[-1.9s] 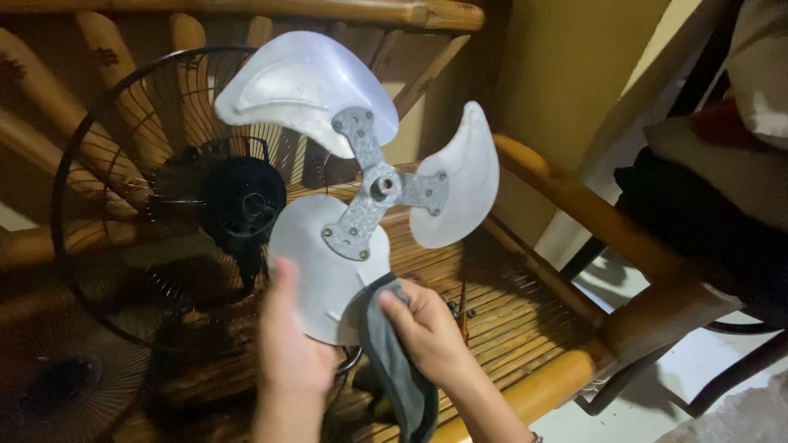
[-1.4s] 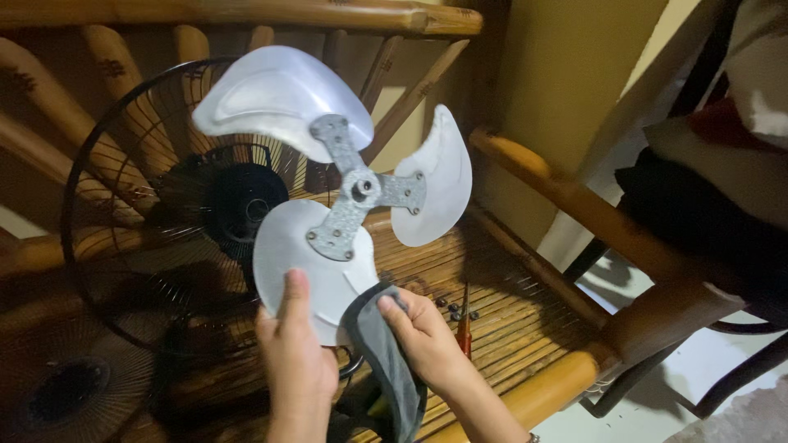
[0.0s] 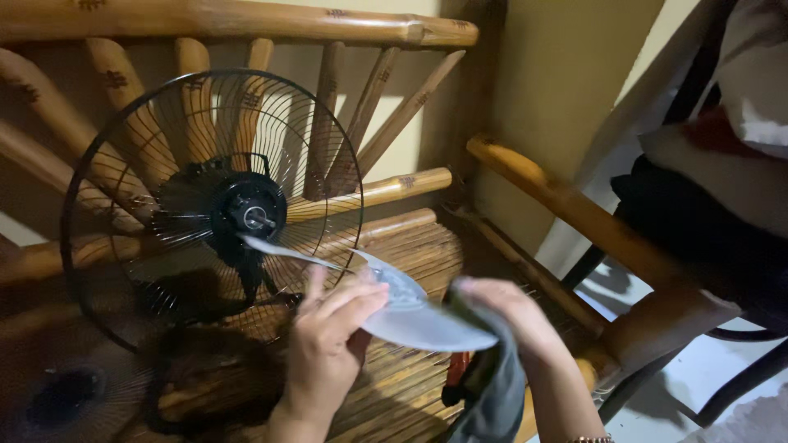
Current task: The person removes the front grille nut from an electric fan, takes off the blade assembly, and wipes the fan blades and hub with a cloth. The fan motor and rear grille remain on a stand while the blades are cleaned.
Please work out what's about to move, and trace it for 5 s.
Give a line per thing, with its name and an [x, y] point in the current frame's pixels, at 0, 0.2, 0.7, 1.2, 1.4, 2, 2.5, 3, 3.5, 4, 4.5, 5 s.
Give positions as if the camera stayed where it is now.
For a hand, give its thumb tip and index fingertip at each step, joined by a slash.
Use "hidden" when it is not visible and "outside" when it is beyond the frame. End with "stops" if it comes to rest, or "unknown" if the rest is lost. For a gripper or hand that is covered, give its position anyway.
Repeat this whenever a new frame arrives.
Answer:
three-blade silver fan propeller: [388, 299] [388, 283] [371, 324] [383, 312] [346, 292] [337, 296] [306, 287] [351, 298] [340, 304] [346, 300] [339, 292] [339, 288]
gray and yellow cloth: [490, 373] [495, 344] [426, 347] [428, 332] [398, 319] [432, 318] [401, 326] [427, 320] [442, 326] [441, 336] [421, 333] [409, 322]
left hand: [376, 304]/[388, 295] [365, 296]/[358, 303] [350, 280]/[353, 283] [389, 299]/[376, 319] [340, 277]/[337, 300] [320, 279]/[321, 301] [287, 274]/[290, 301] [333, 285]/[332, 307] [319, 284]/[326, 304] [331, 287]/[342, 325] [348, 278]/[331, 309] [333, 283]/[330, 306]
right hand: [475, 285]/[459, 280] [548, 257]/[526, 256] [419, 275]/[443, 276] [434, 259]/[457, 254] [378, 315]/[381, 281] [370, 304]/[368, 292] [425, 290]/[408, 271] [413, 273]/[407, 253] [369, 317]/[347, 290] [355, 324]/[357, 299] [393, 306]/[391, 265] [374, 309]/[376, 251]

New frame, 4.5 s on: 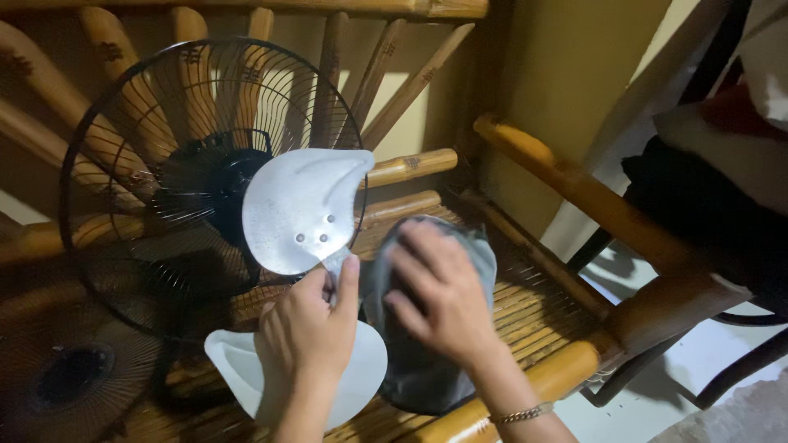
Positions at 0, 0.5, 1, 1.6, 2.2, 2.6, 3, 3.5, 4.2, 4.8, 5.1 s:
three-blade silver fan propeller: [345, 276] [345, 272] [339, 273] [311, 269] [351, 282] [380, 287] [377, 299] [308, 277] [359, 286] [368, 295] [375, 295]
gray and yellow cloth: [428, 317] [416, 307] [440, 281] [406, 297] [415, 312] [421, 324] [426, 327] [379, 272] [414, 313] [428, 322] [427, 323]
left hand: [354, 261]/[337, 293] [339, 266]/[336, 291] [336, 265]/[330, 286] [305, 263]/[303, 285] [342, 272]/[337, 297] [376, 280]/[364, 309] [375, 289]/[362, 312] [296, 265]/[297, 284] [349, 280]/[341, 306] [362, 285]/[353, 308] [367, 287]/[355, 316]
right hand: [400, 290]/[398, 249] [380, 294]/[383, 235] [394, 287]/[382, 249] [393, 302]/[394, 255] [382, 292]/[406, 233] [413, 266]/[450, 235] [442, 245]/[448, 251] [348, 317]/[355, 255] [426, 251]/[454, 241] [403, 266]/[447, 239] [442, 234]/[451, 245]

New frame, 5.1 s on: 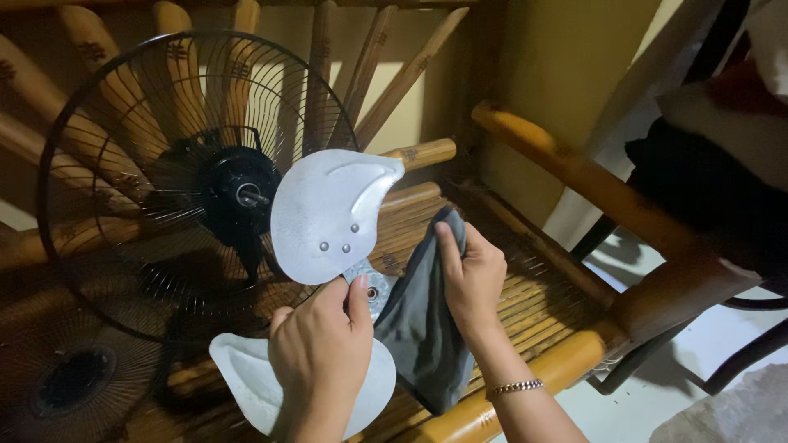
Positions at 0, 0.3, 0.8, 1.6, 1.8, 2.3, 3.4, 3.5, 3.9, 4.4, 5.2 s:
three-blade silver fan propeller: [369, 292] [321, 270] [324, 268] [363, 284] [317, 276] [324, 271] [348, 276] [339, 276] [346, 270] [325, 271] [358, 272]
gray and yellow cloth: [425, 317] [416, 311] [414, 314] [428, 302] [398, 281] [423, 291] [438, 309] [433, 305] [437, 304] [416, 312] [463, 311]
left hand: [362, 283]/[350, 313] [312, 260]/[310, 287] [307, 260]/[310, 272] [347, 275]/[345, 300] [301, 268]/[300, 292] [307, 264]/[309, 278] [332, 271]/[334, 282] [327, 270]/[330, 283] [332, 262]/[332, 286] [310, 263]/[311, 282] [352, 264]/[343, 281]
right hand: [438, 227]/[448, 238] [441, 237]/[432, 235] [451, 239]/[431, 251] [388, 270]/[400, 242] [370, 313]/[358, 259] [407, 291]/[400, 271] [463, 234]/[455, 236] [458, 229]/[448, 236] [458, 241]/[449, 240] [446, 256]/[434, 249] [494, 238]/[480, 242]

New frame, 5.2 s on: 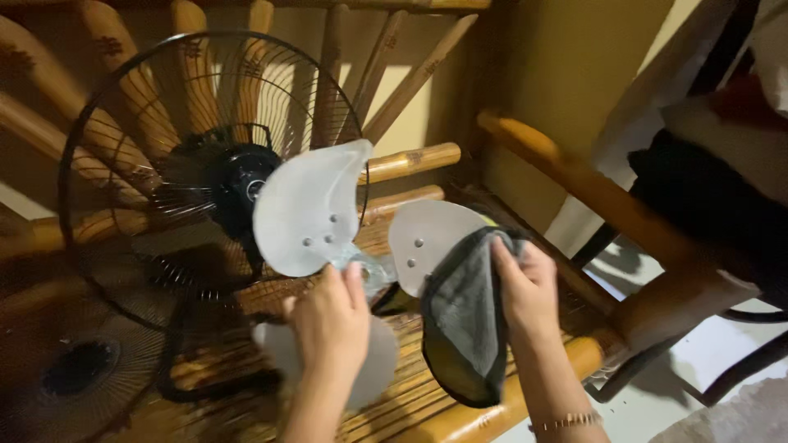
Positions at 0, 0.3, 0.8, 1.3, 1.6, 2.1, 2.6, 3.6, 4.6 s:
three-blade silver fan propeller: [363, 272] [396, 238] [371, 227] [380, 222] [381, 219] [390, 224] [402, 221] [405, 232] [376, 220]
gray and yellow cloth: [465, 314] [475, 313] [376, 302] [472, 274] [377, 301] [376, 305] [379, 333] [397, 348] [366, 305]
left hand: [357, 264]/[348, 281] [393, 264]/[369, 231] [306, 266]/[346, 236] [320, 261]/[347, 230] [287, 270]/[352, 237] [286, 279]/[357, 254] [322, 266]/[366, 253] [365, 278]/[382, 253] [312, 271]/[336, 247]
right hand: [498, 243]/[484, 246] [490, 277]/[487, 272] [368, 344]/[347, 292] [500, 248]/[471, 258] [352, 412]/[331, 323] [362, 325]/[346, 270] [378, 289]/[380, 267] [395, 269]/[402, 275] [360, 306]/[351, 271]

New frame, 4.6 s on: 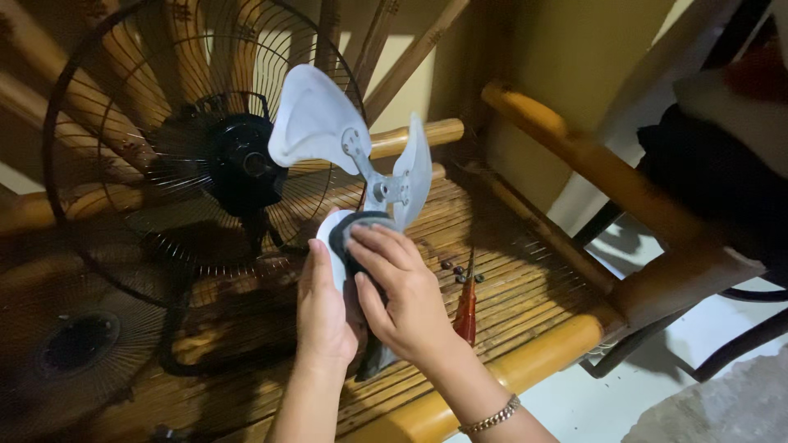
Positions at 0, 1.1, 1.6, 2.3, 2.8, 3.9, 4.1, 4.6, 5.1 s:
three-blade silver fan propeller: [379, 192] [360, 199] [377, 204] [406, 204] [368, 190] [346, 189] [377, 199] [355, 198] [382, 193]
gray and yellow cloth: [369, 277] [353, 275] [353, 275] [399, 289] [374, 252] [361, 270] [394, 285] [374, 287] [394, 276]
left hand: [314, 243]/[338, 219] [280, 246]/[321, 235] [267, 258]/[330, 233] [346, 253]/[368, 238] [290, 245]/[313, 227] [277, 243]/[300, 224] [304, 248]/[327, 228] [280, 247]/[303, 228] [301, 244]/[325, 224]
right hand: [364, 279]/[354, 243] [325, 326]/[320, 275] [341, 305]/[318, 266] [371, 266]/[377, 209] [356, 283]/[382, 224] [352, 292]/[361, 254] [372, 266]/[385, 232] [355, 287]/[364, 248] [379, 264]/[392, 227]

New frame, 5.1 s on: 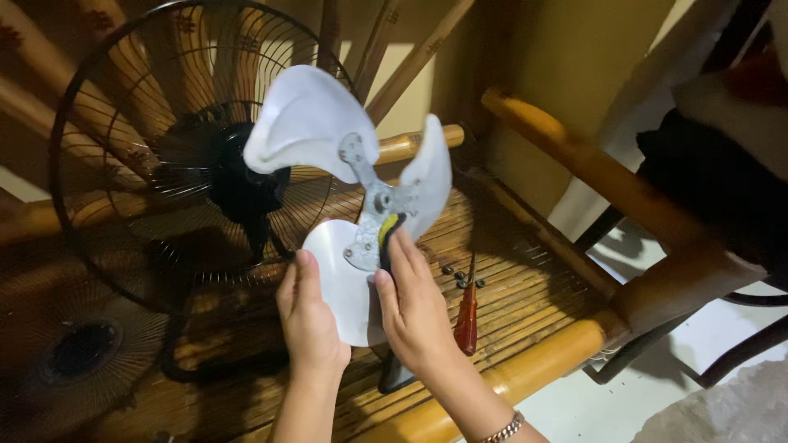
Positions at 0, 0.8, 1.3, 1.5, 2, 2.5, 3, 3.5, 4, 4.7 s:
three-blade silver fan propeller: [382, 201] [380, 205] [369, 208] [349, 196] [392, 213] [372, 190] [405, 200] [417, 206] [380, 199] [378, 192]
gray and yellow cloth: [394, 283] [378, 265] [373, 277] [366, 286] [394, 272] [391, 331] [397, 338] [405, 327] [401, 337] [385, 344]
left hand: [301, 252]/[326, 232] [307, 252]/[332, 232] [296, 254]/[330, 237] [272, 256]/[320, 241] [299, 263]/[356, 245] [289, 248]/[320, 229] [323, 246]/[352, 241] [327, 245]/[355, 244] [298, 250]/[322, 242] [307, 254]/[314, 249]
right hand: [378, 271]/[392, 234] [358, 285]/[362, 225] [356, 303]/[335, 278] [330, 334]/[316, 312] [352, 304]/[333, 281] [368, 291]/[397, 253] [410, 241]/[390, 265] [408, 249]/[394, 253] [381, 272]/[368, 268] [379, 301]/[362, 288]

